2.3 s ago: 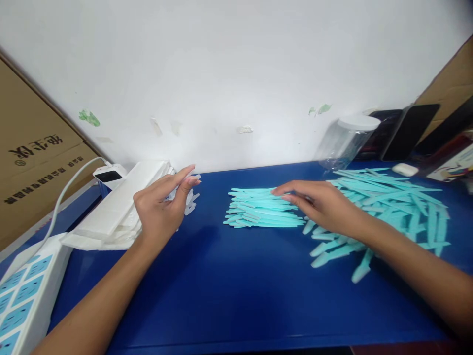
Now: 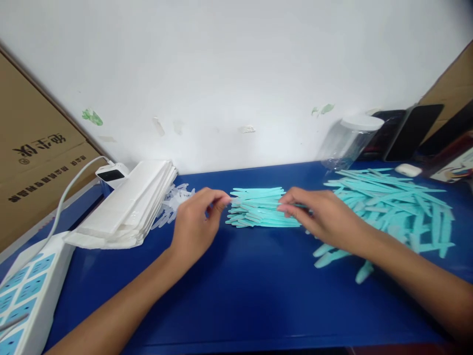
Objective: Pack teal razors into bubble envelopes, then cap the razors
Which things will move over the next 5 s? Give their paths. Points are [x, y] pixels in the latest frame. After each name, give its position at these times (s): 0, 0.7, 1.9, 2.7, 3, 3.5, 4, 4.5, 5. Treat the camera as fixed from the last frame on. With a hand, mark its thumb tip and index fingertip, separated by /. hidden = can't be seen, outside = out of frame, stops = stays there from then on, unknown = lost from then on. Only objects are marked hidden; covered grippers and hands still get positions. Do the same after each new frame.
teal razor: hidden hidden [323, 172] [271, 222] [274, 188] [268, 190] hidden hidden hidden
clear razor cap: hidden hidden [303, 170] [251, 223] [217, 183] [191, 188] hidden hidden hidden
teal razor: hidden hidden hidden hidden hidden hidden [265, 209] [278, 188] [269, 197]
clear razor cap: hidden hidden hidden hidden hidden hidden [246, 211] [211, 190] [209, 189]
left hand: [229, 198]/[228, 203] [183, 189]/[182, 195] [211, 192]/[208, 189] [249, 225]/[256, 225] [213, 189]/[214, 192] [189, 188]/[186, 194] [238, 211]/[238, 210] [208, 190]/[205, 197] [206, 189]/[202, 195]
right hand: [281, 207]/[283, 211] [318, 179]/[319, 180] [315, 177]/[321, 179] [281, 226]/[262, 222] [287, 194]/[275, 193] [282, 195]/[270, 187] [275, 213]/[257, 207] [287, 189]/[285, 191] [277, 198]/[273, 199]

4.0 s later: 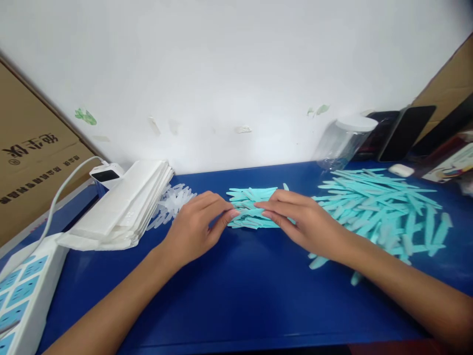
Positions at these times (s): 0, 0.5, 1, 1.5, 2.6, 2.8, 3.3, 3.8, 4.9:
teal razor: [260, 210] [274, 188] [265, 198] hidden hidden hidden hidden hidden hidden
clear razor cap: [241, 212] [206, 191] [205, 190] [206, 191] [178, 189] hidden hidden hidden hidden
teal razor: [301, 212] [301, 212] hidden hidden [299, 207] [304, 193] [262, 214] [260, 191] hidden
clear razor cap: hidden hidden hidden hidden [290, 189] [290, 172] [238, 214] [204, 190] [195, 197]
left hand: [233, 212]/[233, 211] [204, 190]/[201, 197] [202, 189]/[198, 195] [202, 190]/[199, 195] [177, 193]/[172, 199] [187, 189]/[183, 190] [236, 216]/[233, 221] [203, 191]/[197, 198] [196, 196]/[191, 195]
right hand: [270, 213]/[252, 207] [283, 190]/[280, 192] [273, 198]/[269, 199] [269, 205]/[263, 201] [289, 205]/[305, 209] [296, 189]/[305, 195] [267, 216]/[264, 219] [265, 189]/[264, 192] [322, 207]/[320, 201]

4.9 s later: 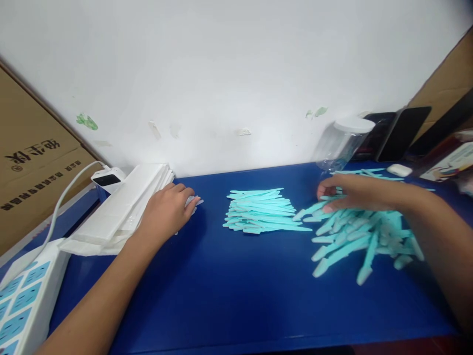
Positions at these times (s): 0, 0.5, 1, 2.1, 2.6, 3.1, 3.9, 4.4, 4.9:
teal razor: [316, 208] [323, 206] [307, 182] [279, 192] [268, 210] [255, 191] [286, 256] [282, 249] [277, 244]
teal razor: hidden hidden hidden hidden hidden [303, 189] [295, 212] [295, 212] [287, 221]
left hand: [197, 199]/[192, 198] [198, 198]/[194, 199] [259, 240]/[250, 201] [249, 229]/[252, 222] [248, 218]/[251, 215] [229, 206]/[231, 208] [255, 252]/[258, 253] [254, 245]/[260, 241] [254, 242]/[254, 243]
right hand: [322, 208]/[320, 201] [325, 203]/[337, 202] [312, 183]/[320, 181] [293, 190]/[294, 188] [281, 209]/[279, 208] [296, 189]/[296, 191] [280, 230]/[285, 224] [278, 233]/[279, 222] [280, 242]/[280, 237]

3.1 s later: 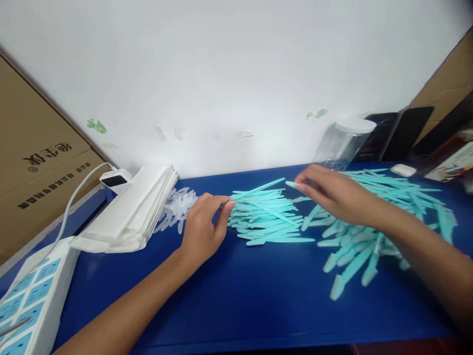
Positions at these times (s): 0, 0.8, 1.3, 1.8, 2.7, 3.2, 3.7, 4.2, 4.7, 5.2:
teal razor: [257, 189] [288, 253] [284, 246] [279, 242] [276, 233] [272, 225] [274, 228] [271, 222] [271, 217] [270, 223]
teal razor: [305, 188] [297, 210] [296, 211] [289, 219] [290, 211] [284, 213] [285, 221] [272, 218] [273, 214] [271, 218]
clear razor caps: hidden hidden hidden hidden hidden hidden hidden [248, 221] [218, 192] [207, 183]
left hand: [232, 205]/[233, 207] [257, 249]/[260, 251] [256, 243]/[262, 239] [256, 239]/[257, 241] [248, 232]/[251, 235] [253, 226]/[248, 239] [258, 236]/[254, 247] [241, 221]/[241, 234] [215, 199]/[218, 205] [208, 191]/[209, 192]
right hand: [297, 188]/[297, 191] [281, 228]/[286, 223] [280, 232]/[281, 221] [281, 240]/[282, 235] [282, 230]/[277, 219] [278, 216]/[276, 219] [278, 227]/[271, 230] [279, 223]/[275, 227] [272, 222]/[268, 218] [266, 231]/[264, 230]

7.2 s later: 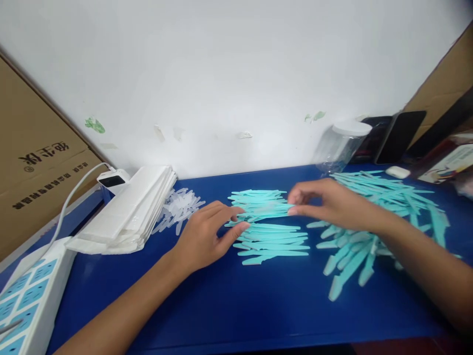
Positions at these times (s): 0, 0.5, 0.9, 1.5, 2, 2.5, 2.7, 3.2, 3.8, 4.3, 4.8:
teal razor: [272, 210] [267, 215] [266, 215] [273, 215] [273, 225] [271, 223] [271, 223] [273, 225] [269, 234] hidden hidden
clear razor caps: hidden hidden hidden hidden hidden [249, 223] [249, 221] [211, 186] [193, 187] hidden hidden
left hand: [244, 226]/[245, 215] [242, 220]/[240, 228] [240, 220]/[239, 228] [242, 225]/[245, 229] [253, 239]/[255, 238] [245, 227]/[250, 226] [241, 224]/[248, 225] [206, 193]/[210, 195] [195, 190]/[191, 195] [185, 199]/[179, 204] [201, 196]/[192, 200]
right hand: [289, 215]/[294, 213] [278, 224]/[280, 220] [280, 215]/[283, 219] [277, 219]/[272, 216] [271, 223]/[271, 229] [274, 231]/[272, 231] [276, 228]/[273, 229] [272, 232]/[271, 231] [268, 237]/[268, 237] [314, 170]/[317, 174] [337, 192]/[332, 181]

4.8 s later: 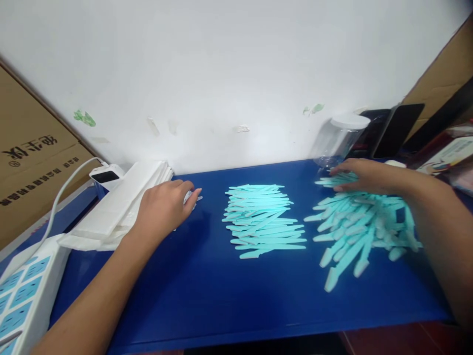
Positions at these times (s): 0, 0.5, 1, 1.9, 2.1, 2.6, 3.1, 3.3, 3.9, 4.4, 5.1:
teal razor: [338, 180] [332, 178] [329, 171] [265, 203] [270, 220] [280, 234] [292, 237] [286, 235] [272, 216] [270, 220] [266, 216]
teal razor: hidden hidden [336, 174] [304, 194] [306, 192] [291, 208] [302, 211] [295, 207] [303, 203] [298, 218] [296, 222]
left hand: [197, 191]/[188, 195] [201, 192]/[193, 199] [205, 193]/[198, 200] [246, 213]/[248, 219] [248, 215]/[251, 224] [259, 234]/[265, 231] [274, 251]/[283, 241] [269, 244]/[278, 237] [258, 225]/[264, 226] [258, 228]/[263, 230] [256, 224]/[261, 223]
right hand: [333, 186]/[328, 175] [329, 182]/[329, 179] [322, 171]/[322, 169] [288, 199]/[279, 196] [291, 188]/[286, 196] [280, 213]/[267, 215] [271, 232]/[265, 225] [270, 230]/[268, 220] [283, 221]/[283, 220] [283, 229]/[282, 235] [279, 234]/[271, 228]

